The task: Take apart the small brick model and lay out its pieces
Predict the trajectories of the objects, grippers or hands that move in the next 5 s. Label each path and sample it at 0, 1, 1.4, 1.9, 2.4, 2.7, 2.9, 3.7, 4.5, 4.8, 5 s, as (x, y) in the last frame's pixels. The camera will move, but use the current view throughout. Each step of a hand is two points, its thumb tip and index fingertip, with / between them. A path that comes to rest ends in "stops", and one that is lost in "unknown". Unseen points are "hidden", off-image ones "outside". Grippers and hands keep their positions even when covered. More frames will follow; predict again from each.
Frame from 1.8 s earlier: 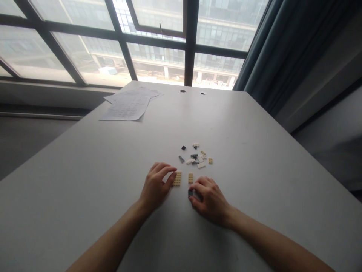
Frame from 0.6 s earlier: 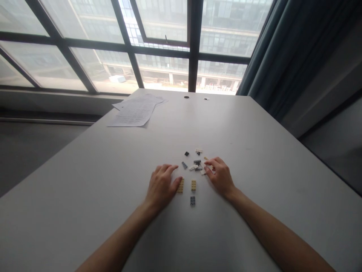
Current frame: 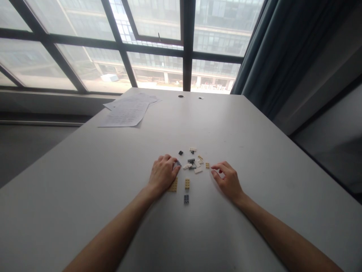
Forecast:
narrow gray brick: (178, 163) (202, 187) (203, 186) (205, 181) stops
narrow gray brick: (192, 167) (192, 167) (192, 167) (192, 167) (192, 167) (192, 167) (192, 167) (192, 167) (205, 176) (211, 178) (210, 180)
left hand: (179, 166)/(178, 163) (202, 193)/(203, 185) (185, 171)/(184, 168) (187, 162)/(189, 160) (188, 162)/(188, 159) (172, 155)/(172, 148) (179, 156)/(179, 149) (188, 165)/(189, 167) (204, 180)/(203, 180) (204, 186)/(207, 181) (203, 190)/(206, 187)
right hand: (214, 171)/(211, 169) (216, 171)/(214, 171) (202, 193)/(202, 183) (204, 186)/(204, 180) (203, 188)/(204, 180) (203, 187)/(204, 180) (203, 186)/(204, 180) (203, 186)/(203, 180) (207, 180)/(206, 175) (214, 179)/(210, 178) (211, 180)/(208, 181)

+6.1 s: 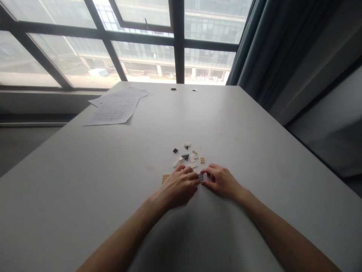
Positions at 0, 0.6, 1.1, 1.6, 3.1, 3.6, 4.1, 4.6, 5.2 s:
long white tile: (194, 167) (194, 167) (194, 167) (194, 167) (217, 159) (207, 201) (192, 213) stops
long white tile: (192, 159) (192, 159) (192, 159) (191, 158) (190, 151) (189, 201) (185, 214) stops
left hand: (197, 188)/(200, 185) (187, 173)/(191, 167) (187, 169)/(189, 168) (193, 160)/(189, 157) (190, 153)/(195, 153) (187, 205)/(189, 197) (183, 220)/(186, 211) (183, 217)/(188, 210) (182, 217)/(188, 206)
right hand: (204, 182)/(201, 175) (208, 169)/(204, 160) (209, 168)/(205, 161) (194, 172)/(200, 168) (220, 159)/(213, 165) (211, 204)/(209, 197) (194, 220)/(194, 210) (193, 218)/(191, 209) (192, 219)/(190, 206)

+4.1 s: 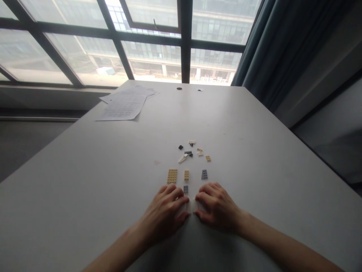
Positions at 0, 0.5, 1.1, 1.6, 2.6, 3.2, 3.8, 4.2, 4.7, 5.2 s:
small white brick: (181, 160) (181, 160) (181, 160) (182, 157) (206, 164) (212, 164) (213, 170) stops
small white plate: (185, 156) (185, 156) (185, 156) (185, 156) (185, 156) (185, 156) (185, 156) (182, 158) (180, 158) (168, 144)
left hand: (187, 211)/(190, 204) (187, 209)/(192, 202) (186, 209)/(192, 199) (186, 155)/(184, 155) (205, 166)/(206, 168) (196, 157)/(196, 155) (181, 156)/(180, 156) (181, 159)/(180, 160) (180, 158)/(180, 160) (173, 149)/(173, 149)
right hand: (197, 212)/(197, 203) (197, 211)/(195, 202) (196, 211)/(194, 199) (199, 203)/(195, 195) (206, 166)/(203, 166) (213, 165)/(210, 163) (217, 171)/(209, 168) (216, 170)/(208, 166) (206, 158)/(203, 154) (194, 142)/(190, 142)

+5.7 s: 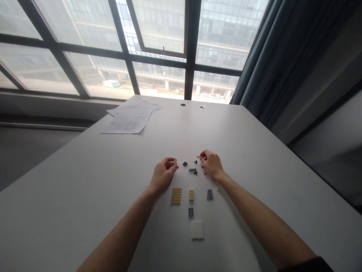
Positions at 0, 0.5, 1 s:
small white plate: (175, 162) (187, 162) (195, 169)
cream white plate: (200, 157) (199, 164) (202, 168)
left hand: (179, 166)/(177, 161) (188, 163)/(185, 159) (197, 169)/(194, 169)
right hand: (200, 158)/(199, 157) (198, 167)/(201, 164) (199, 170)/(203, 169)

